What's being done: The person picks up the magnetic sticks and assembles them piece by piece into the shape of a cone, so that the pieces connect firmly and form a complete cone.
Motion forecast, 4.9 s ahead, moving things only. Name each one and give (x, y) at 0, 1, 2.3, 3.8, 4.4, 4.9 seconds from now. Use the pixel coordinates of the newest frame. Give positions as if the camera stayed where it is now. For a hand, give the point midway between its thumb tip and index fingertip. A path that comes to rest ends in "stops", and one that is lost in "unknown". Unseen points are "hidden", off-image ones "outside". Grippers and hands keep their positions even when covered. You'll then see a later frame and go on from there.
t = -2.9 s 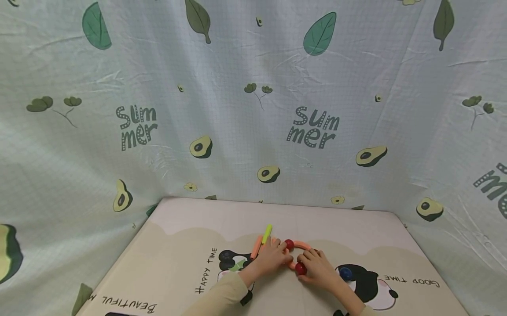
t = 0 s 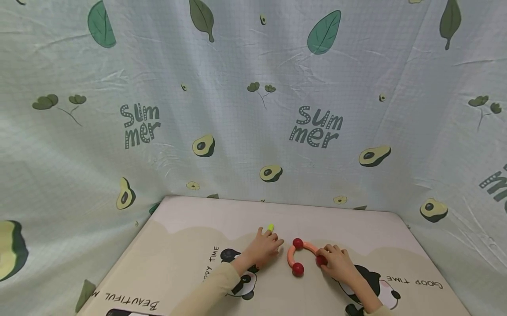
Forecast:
curved orange magnetic stick: hidden (275, 249) (288, 246) (316, 262) stops
left hand: (278, 248) (273, 247) (282, 248) (306, 265) stops

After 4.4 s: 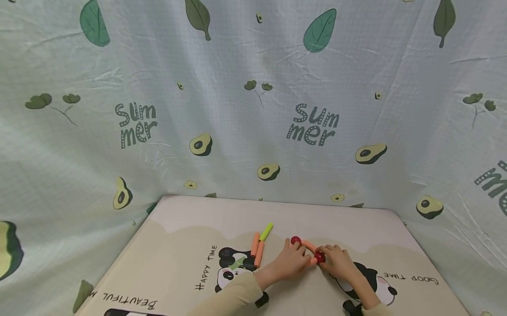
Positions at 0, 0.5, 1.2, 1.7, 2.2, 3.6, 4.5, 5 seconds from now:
red magnetic ball: hidden hidden (298, 268) hidden hidden (294, 268) (291, 267) (284, 264)
red magnetic ball: (320, 257) (320, 256) (320, 257) (320, 256) (320, 257) (320, 258) (317, 262) (313, 266)
curved orange magnetic stick: (312, 261) (313, 262) (311, 263) (312, 265) (312, 266) (308, 270) (306, 272) (298, 273)
left hand: (305, 263) (305, 262) (300, 266) (299, 267) (299, 268) (293, 269) (291, 269) (285, 268)
right hand: (315, 259) (314, 259) (315, 259) (316, 259) (315, 259) (309, 270) (311, 264) (307, 268)

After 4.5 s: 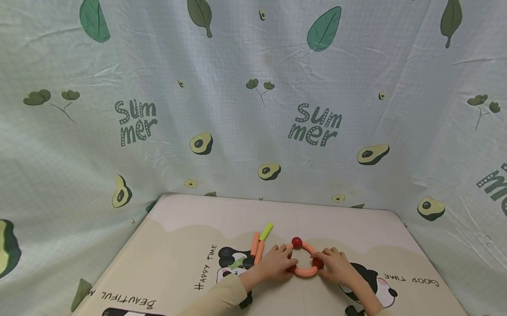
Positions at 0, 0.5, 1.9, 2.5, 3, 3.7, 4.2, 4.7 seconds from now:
left hand: (291, 270) (285, 269) (270, 246) (264, 234) (264, 233) (266, 237) stops

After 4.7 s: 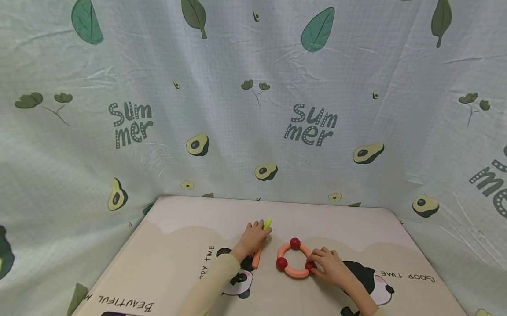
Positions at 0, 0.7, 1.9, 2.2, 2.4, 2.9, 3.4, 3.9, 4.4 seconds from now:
yellow-green magnetic stick: (267, 225) (268, 223) (281, 222) (285, 222) (287, 223) (295, 225) (297, 229) stops
left hand: (266, 234) (265, 222) (278, 218) (282, 218) (286, 217) (293, 221) (295, 226) stops

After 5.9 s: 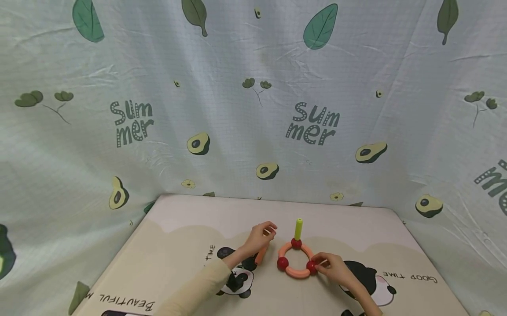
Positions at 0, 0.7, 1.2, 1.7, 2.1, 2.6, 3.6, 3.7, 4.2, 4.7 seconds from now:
straight orange magnetic stick: (261, 255) (261, 255) (264, 251) (265, 250) (267, 248) (268, 248) (272, 242) (274, 240) (277, 242) (286, 246)
left hand: (273, 232) (264, 238) (262, 250) (261, 253) (259, 251) (260, 251) (264, 244) (267, 242) (274, 244) (287, 245)

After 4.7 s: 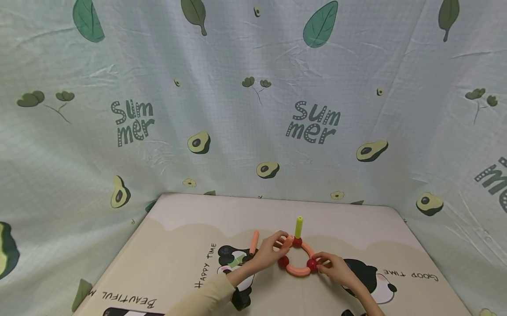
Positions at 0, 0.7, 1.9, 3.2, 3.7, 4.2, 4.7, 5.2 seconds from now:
straight orange magnetic stick: (287, 244) (301, 244) (315, 250) stops
left hand: (287, 244) (300, 243) (313, 249) (302, 247) (288, 248) (261, 241) (252, 235) (253, 234)

